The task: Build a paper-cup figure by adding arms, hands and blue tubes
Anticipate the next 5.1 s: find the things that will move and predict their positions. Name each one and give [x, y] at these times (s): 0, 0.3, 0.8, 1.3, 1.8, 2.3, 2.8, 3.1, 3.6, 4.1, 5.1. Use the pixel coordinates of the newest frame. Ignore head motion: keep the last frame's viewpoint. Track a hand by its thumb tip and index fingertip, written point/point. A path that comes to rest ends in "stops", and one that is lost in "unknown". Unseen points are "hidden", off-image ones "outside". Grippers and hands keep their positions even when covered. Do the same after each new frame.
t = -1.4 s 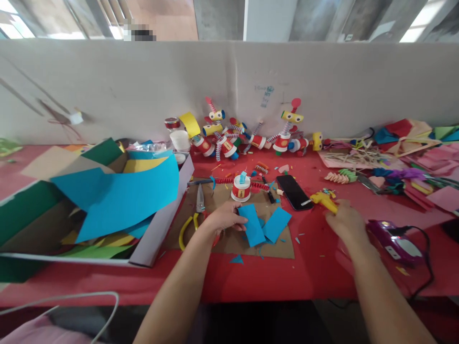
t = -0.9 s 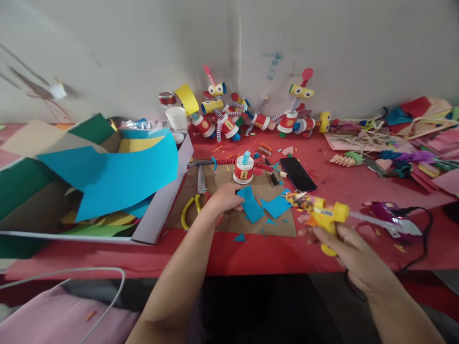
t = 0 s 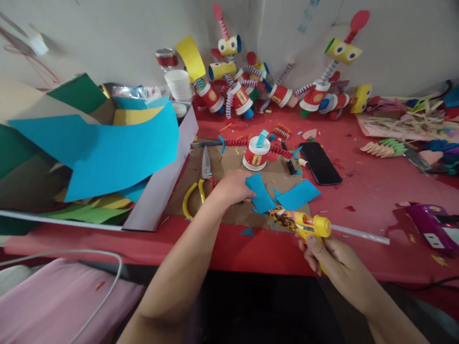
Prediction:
yellow hot glue gun: [307, 226] [313, 222] [308, 225] [310, 225] [313, 219] [366, 189] [358, 197] stops
blue paper piece: [260, 193] [260, 195] [261, 194] [261, 195] [260, 195] [277, 190] [282, 169] [282, 173] [289, 167] [292, 159] [293, 158]
left hand: [254, 196]/[254, 192] [254, 196]/[256, 193] [253, 196]/[255, 195] [251, 196]/[253, 194] [251, 196]/[253, 194] [271, 188]/[272, 187] [290, 155]/[277, 159] [283, 162]/[275, 165] [279, 153]/[277, 156] [286, 152]/[281, 152] [288, 154]/[284, 155]
right hand: [307, 234]/[307, 256] [311, 231]/[310, 250] [308, 234]/[313, 260] [307, 236]/[312, 260] [312, 229]/[312, 249] [361, 197]/[368, 194] [307, 172]/[300, 166] [298, 183]/[289, 183] [299, 176]/[298, 174] [302, 168]/[302, 171] [302, 163]/[299, 166]

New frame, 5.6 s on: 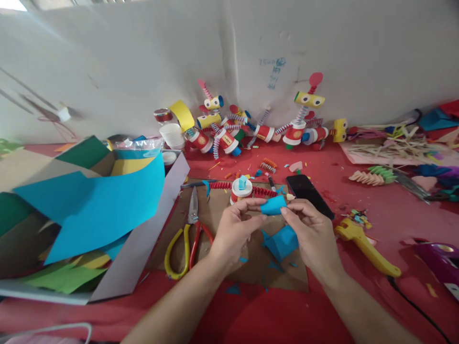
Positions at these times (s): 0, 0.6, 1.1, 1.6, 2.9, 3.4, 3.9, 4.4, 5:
blue paper piece: [273, 205] [271, 208] [276, 208] [271, 206] [265, 214] [276, 206] [273, 207] [260, 205] [251, 230]
left hand: [271, 216]/[266, 201] [268, 212]/[263, 204] [269, 218]/[265, 198] [264, 211]/[258, 197] [275, 225]/[268, 208] [273, 220]/[258, 207] [275, 218]/[264, 206] [265, 207]/[262, 202] [262, 242]/[255, 225]
right hand: [282, 208]/[283, 212] [278, 211]/[280, 212] [277, 213]/[277, 217] [275, 217]/[275, 213] [277, 227]/[276, 213] [282, 212]/[281, 218] [279, 214]/[279, 217] [285, 210]/[277, 215] [332, 213]/[321, 228]

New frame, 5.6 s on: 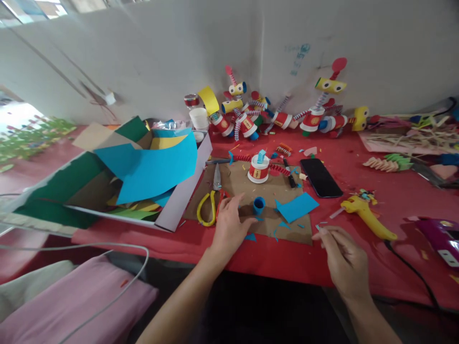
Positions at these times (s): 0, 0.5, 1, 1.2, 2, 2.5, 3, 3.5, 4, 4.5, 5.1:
blue paper piece: [259, 205] [259, 205] [259, 205] [259, 205] [259, 205] [254, 205] [256, 210] [256, 215] stops
scissors with yellow and red handles: [217, 192] [217, 192] [217, 192] [217, 192] [327, 232] [322, 256] [303, 254] [301, 260] [304, 259] [308, 263] [312, 269]
left hand: [252, 218]/[246, 195] [226, 226]/[222, 217] [212, 221]/[209, 210] [188, 231]/[179, 225] [248, 224]/[244, 206] [262, 210]/[256, 206] [262, 216]/[261, 207] [256, 224]/[261, 211] [257, 224]/[260, 213] [261, 223]/[260, 208] [261, 224]/[255, 209]
right hand: [323, 232]/[315, 240] [314, 243]/[307, 249] [238, 248]/[232, 237] [214, 210]/[215, 205] [316, 263]/[315, 225] [309, 279]/[323, 242] [296, 273]/[308, 241] [296, 277]/[305, 242] [302, 279]/[307, 242] [309, 283]/[308, 246] [314, 291]/[308, 248]

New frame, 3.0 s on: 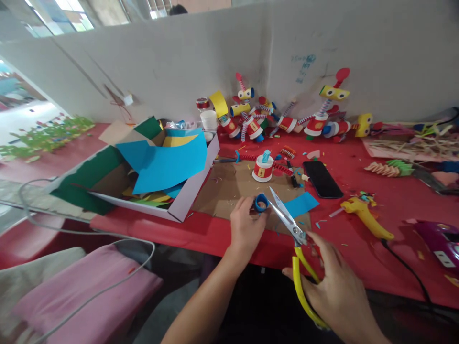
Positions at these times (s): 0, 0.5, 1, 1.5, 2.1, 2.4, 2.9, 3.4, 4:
blue paper piece: [260, 204] [259, 208] [259, 208] [258, 208] [257, 208] [254, 206] [257, 208] [260, 215] [259, 216]
scissors with yellow and red handles: [301, 245] [299, 248] [301, 247] [305, 249] [308, 253] [309, 255] [309, 254] [314, 256] [316, 258]
left hand: [264, 209]/[264, 201] [259, 217]/[264, 205] [259, 216]/[263, 207] [263, 215]/[263, 202] [263, 216]/[258, 203] [259, 214]/[259, 200] [263, 217]/[261, 202] [267, 224]/[267, 207] [269, 226]/[269, 207]
right hand: [294, 261]/[306, 233] [294, 264]/[304, 234] [299, 265]/[306, 234] [306, 268]/[306, 237] [310, 276]/[306, 239] [310, 282]/[305, 243] [304, 277]/[309, 243] [318, 274]/[310, 244] [318, 277]/[309, 243]

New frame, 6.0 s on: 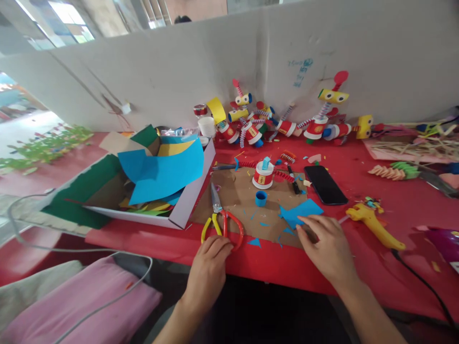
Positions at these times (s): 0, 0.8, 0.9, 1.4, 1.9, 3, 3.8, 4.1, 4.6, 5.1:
blue paper piece: [260, 199] [260, 199] [260, 199] [271, 181] [284, 181] [282, 186] hidden hidden hidden hidden
blue paper piece: [302, 213] [302, 213] [302, 213] [302, 213] [302, 213] [302, 213] [300, 205] [284, 191] [276, 181] [290, 185]
left hand: [223, 251]/[237, 248] [260, 215]/[256, 194] [266, 210]/[260, 186] [278, 176]/[271, 171] [284, 183]/[280, 185] [276, 187]/[277, 191] [287, 191]/[290, 185] [283, 187]/[281, 186] [271, 182]/[276, 173] [271, 187]/[288, 185]
right hand: [299, 226]/[298, 218] [297, 230]/[300, 218] [296, 229]/[300, 217] [275, 195]/[282, 181] [290, 188]/[288, 192] [286, 190]/[284, 195] [309, 191]/[304, 197] [305, 189]/[297, 180] [282, 183]/[277, 187] [292, 186]/[290, 188]

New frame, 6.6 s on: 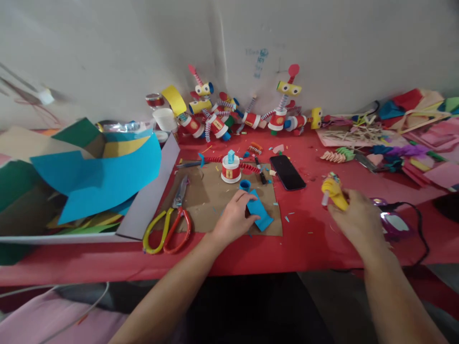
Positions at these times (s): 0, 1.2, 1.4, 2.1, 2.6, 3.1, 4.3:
yellow hot glue gun: [334, 192] [301, 235] [298, 240] [305, 233] [325, 195] [322, 198] [322, 198]
blue paper piece: [259, 210] [260, 211] [260, 212] [260, 212] [254, 201] [244, 171] [250, 173]
left hand: [257, 215]/[258, 201] [259, 221]/[257, 203] [259, 221]/[257, 203] [259, 219]/[258, 203] [248, 195]/[251, 187] [238, 160]/[230, 159] [243, 169]/[244, 167]
right hand: [332, 202]/[336, 193] [295, 244]/[314, 272] [296, 245]/[317, 274] [301, 238]/[317, 264] [325, 206]/[331, 201] [260, 178]/[254, 171] [258, 178]/[258, 184]

